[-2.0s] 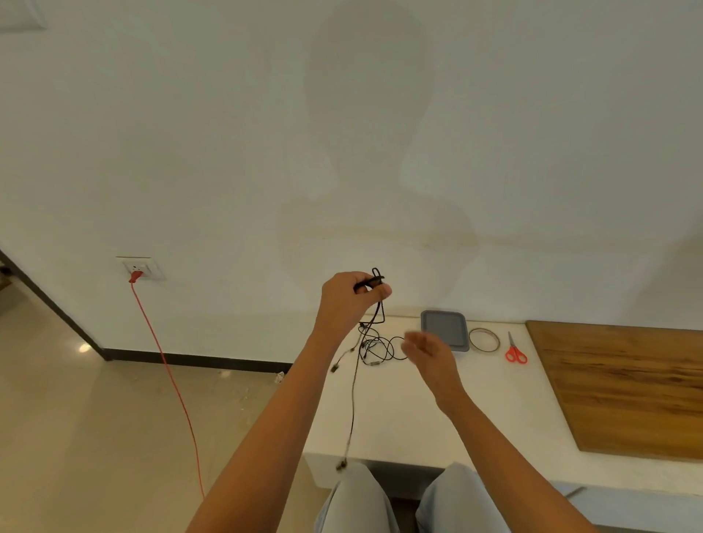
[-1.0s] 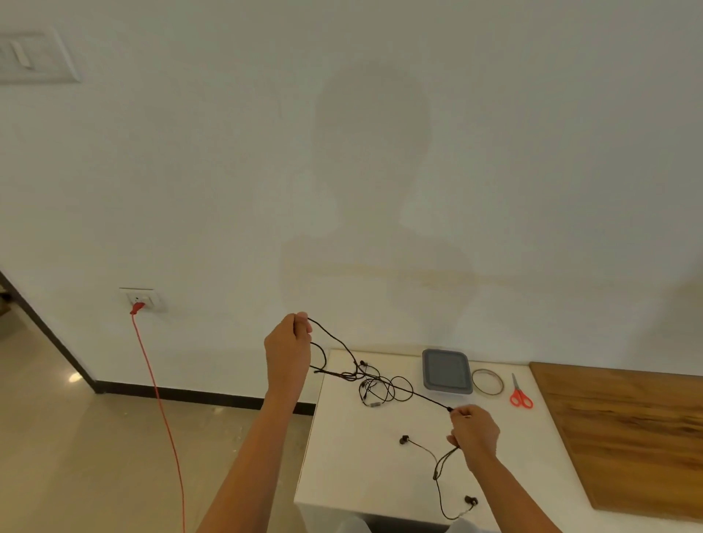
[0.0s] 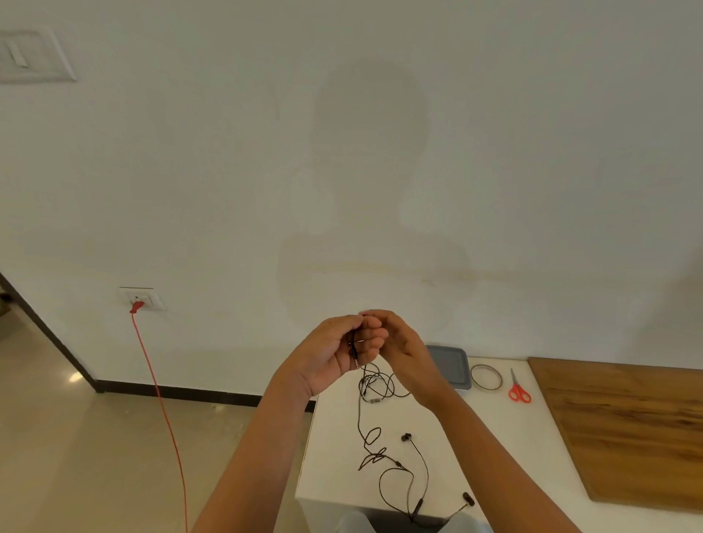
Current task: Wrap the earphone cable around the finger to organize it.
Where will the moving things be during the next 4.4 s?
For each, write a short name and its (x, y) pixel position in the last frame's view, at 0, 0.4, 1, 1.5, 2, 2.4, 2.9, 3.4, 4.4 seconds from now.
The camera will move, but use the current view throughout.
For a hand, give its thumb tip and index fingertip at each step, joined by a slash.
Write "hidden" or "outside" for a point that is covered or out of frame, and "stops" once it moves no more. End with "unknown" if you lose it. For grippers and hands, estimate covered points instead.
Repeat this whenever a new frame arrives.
black wired earphones: (366, 429) (390, 427) (421, 385) (387, 403) (419, 318) (397, 318) (360, 346) (379, 354) (361, 338)
left hand: (362, 317)/(380, 326) (348, 299)/(367, 303) (379, 338)/(388, 361) (341, 311)/(352, 324) (366, 348)/(378, 371) (370, 338)/(369, 366) (344, 294)/(353, 309) (378, 339)/(388, 358) (355, 303)/(358, 322)
right hand: (371, 335)/(362, 318) (366, 373)/(359, 390) (392, 315)/(387, 322) (392, 390)/(390, 418) (431, 304)/(426, 323) (424, 289)/(416, 293) (381, 381)/(373, 401) (399, 313)/(406, 350) (392, 381)/(387, 398)

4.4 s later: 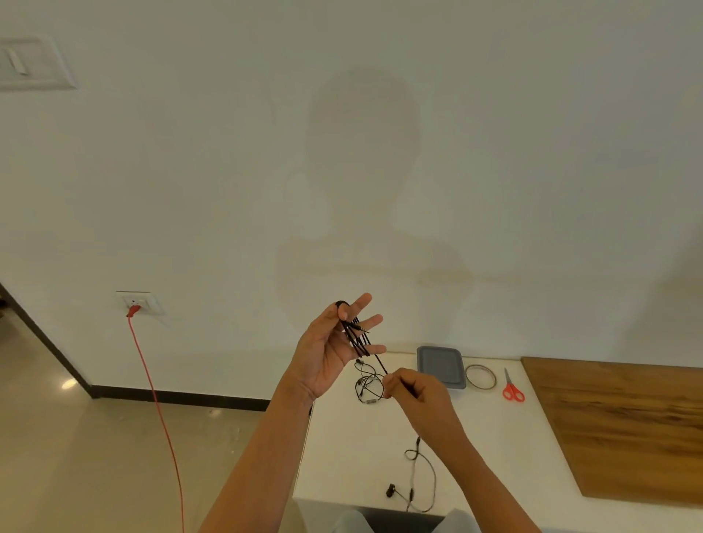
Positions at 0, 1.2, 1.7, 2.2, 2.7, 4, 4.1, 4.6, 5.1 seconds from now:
black wired earphones: (357, 337) (366, 350) (351, 356) (374, 369) (361, 389) (378, 389) (379, 391) (380, 380) (387, 381)
left hand: (350, 303)/(353, 322) (367, 319)/(368, 337) (352, 326)/(361, 340) (374, 355)/(381, 375) (371, 364)/(369, 387) (386, 361)/(402, 373) (385, 360)/(401, 377) (374, 346)/(378, 362) (367, 347)/(368, 369)
right hand: (387, 379)/(382, 396) (378, 339)/(370, 351) (383, 405)/(375, 426) (404, 368)/(402, 373) (398, 342)/(398, 345) (386, 360)/(388, 359) (387, 357)/(388, 355) (387, 349)/(377, 345) (383, 349)/(377, 347)

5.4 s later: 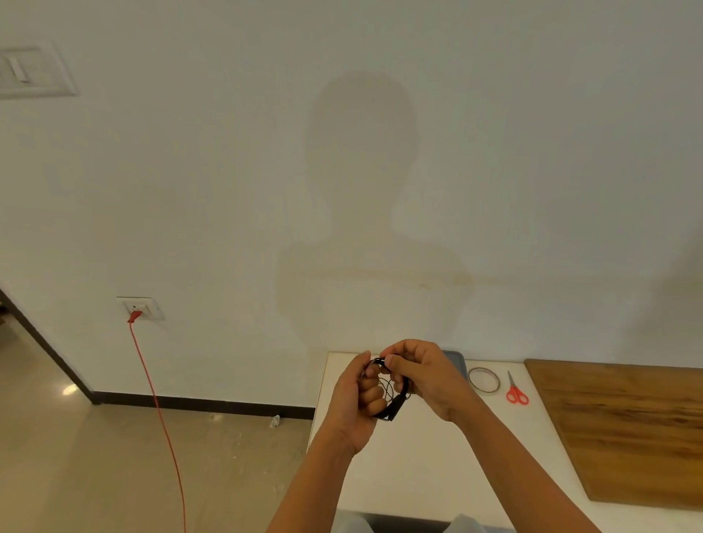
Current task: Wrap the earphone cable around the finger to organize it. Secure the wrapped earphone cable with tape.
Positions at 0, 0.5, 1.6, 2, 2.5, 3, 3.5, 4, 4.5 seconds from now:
black wired earphones: (390, 390) (394, 400) (396, 420) (404, 415) (402, 402) (400, 404) (389, 391) (380, 378) (379, 379)
roll of clear tape: (483, 379) (483, 379) (483, 379) (483, 379) (483, 378) (444, 408) (404, 384) (400, 377) (394, 369)
left hand: (372, 354)/(370, 379) (378, 356)/(395, 387) (388, 397)/(392, 408) (395, 405)/(391, 406) (394, 394)/(393, 394) (392, 391)/(398, 395) (396, 372)/(396, 380) (387, 366)/(378, 374) (384, 367)/(379, 368)
right hand: (385, 359)/(380, 360) (386, 369)/(377, 373) (401, 391)/(394, 392) (427, 394)/(422, 392) (477, 397)/(478, 392) (450, 413)/(449, 409) (404, 387)/(411, 383) (406, 379)/(413, 385) (404, 379)/(407, 384)

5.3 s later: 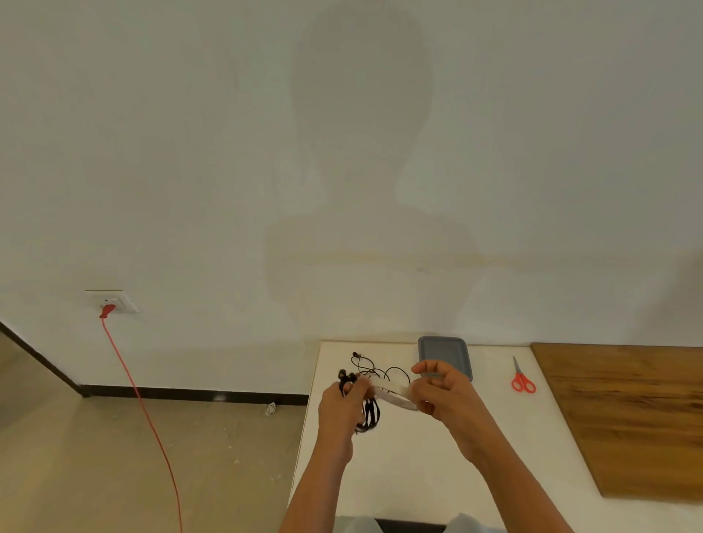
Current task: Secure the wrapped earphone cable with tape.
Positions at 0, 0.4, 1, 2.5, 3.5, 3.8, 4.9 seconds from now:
black wired earphones: (362, 403) (382, 384) (389, 410) (376, 390) (386, 387) stops
roll of clear tape: (393, 396) (405, 423) (408, 446) (399, 411) (394, 420) (396, 416) (400, 422)
left hand: (364, 378)/(363, 397) (374, 378)/(397, 378) (408, 404)/(407, 423) (362, 378)/(381, 388) (378, 377)/(400, 385) (375, 382)/(385, 408) (375, 379)/(385, 398)
right hand: (411, 390)/(409, 375) (409, 405)/(402, 399) (400, 396)/(396, 399) (402, 406)/(409, 394) (384, 391)/(391, 389) (387, 395)/(389, 391) (379, 390)/(377, 398)

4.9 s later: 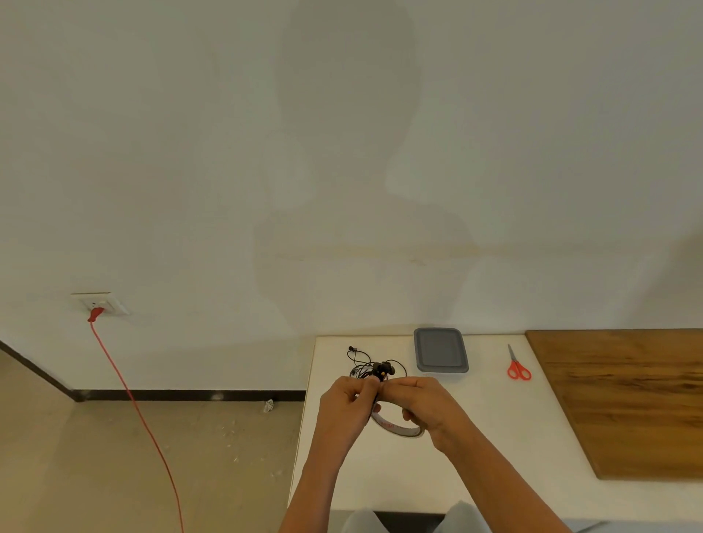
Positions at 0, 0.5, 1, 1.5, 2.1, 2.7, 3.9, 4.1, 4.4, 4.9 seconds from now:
black wired earphones: (378, 382) (374, 403) (378, 401) (380, 402) (383, 398) (382, 395) (374, 403) (372, 407) (380, 412) (373, 394)
roll of clear tape: (398, 416) (400, 420) (406, 419) (407, 416) (406, 410) (403, 407) (391, 424) (396, 433) (401, 448) (390, 437)
left hand: (371, 374)/(382, 393) (380, 388)/(385, 394) (376, 392)/(376, 392) (373, 392)/(376, 389) (377, 387)/(381, 386) (384, 395)/(387, 390) (360, 398)/(370, 408) (360, 403)/(367, 409) (366, 411)/(374, 417) (360, 394)/(369, 400)
right hand: (376, 385)/(374, 393) (381, 392)/(378, 396) (382, 392)/(381, 395) (381, 391)/(382, 392) (383, 386)/(383, 386) (383, 387)/(384, 390) (383, 424)/(382, 413) (389, 421)/(387, 415) (390, 453)/(391, 449) (500, 390)/(509, 377)

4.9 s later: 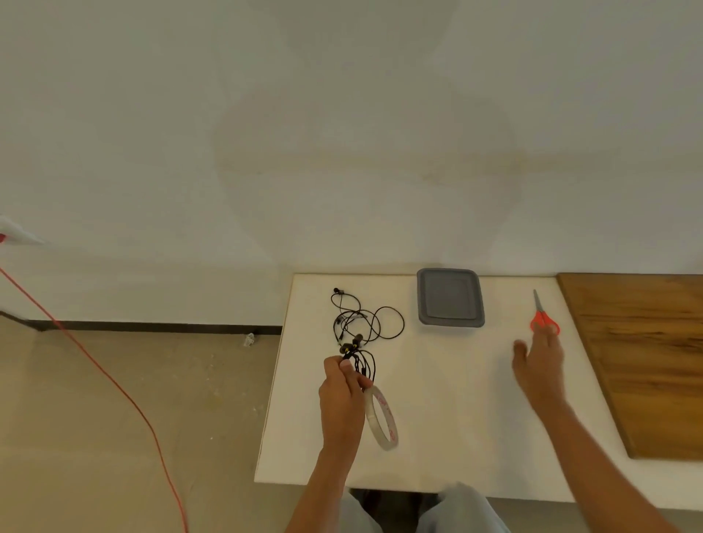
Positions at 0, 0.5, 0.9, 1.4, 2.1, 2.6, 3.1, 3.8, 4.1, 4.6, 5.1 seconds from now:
black wired earphones: (360, 360) (378, 353) (387, 348) (375, 342) (367, 335) (368, 345) (375, 333) (379, 340) (386, 347) (378, 349) (378, 351)
roll of clear tape: (380, 416) (401, 405) (412, 401) (399, 409) (384, 421) (407, 433) (421, 399) (418, 416) (417, 423) (411, 389) (411, 389)
red-handled scissors: (543, 316) (531, 320) (509, 329) (478, 356) (462, 390) (460, 396) (439, 350) (421, 363) (419, 365) (441, 381) (455, 393)
left hand: (343, 361)/(354, 367) (361, 352)/(371, 359) (373, 345)/(381, 354) (364, 342)/(369, 349) (356, 332)/(360, 341) (356, 334)/(361, 351) (359, 318)/(368, 334) (369, 319)/(372, 341) (376, 325)/(380, 345) (361, 336)/(372, 348) (357, 333)/(370, 344)
right hand: (522, 350)/(535, 333) (517, 333)/(521, 338) (511, 339)/(516, 345) (468, 366)/(477, 368) (463, 397)/(474, 399) (460, 398)/(466, 399) (444, 372)/(433, 347) (433, 375)/(418, 353) (434, 374)/(420, 358) (443, 398)/(446, 379) (466, 394)/(459, 395)

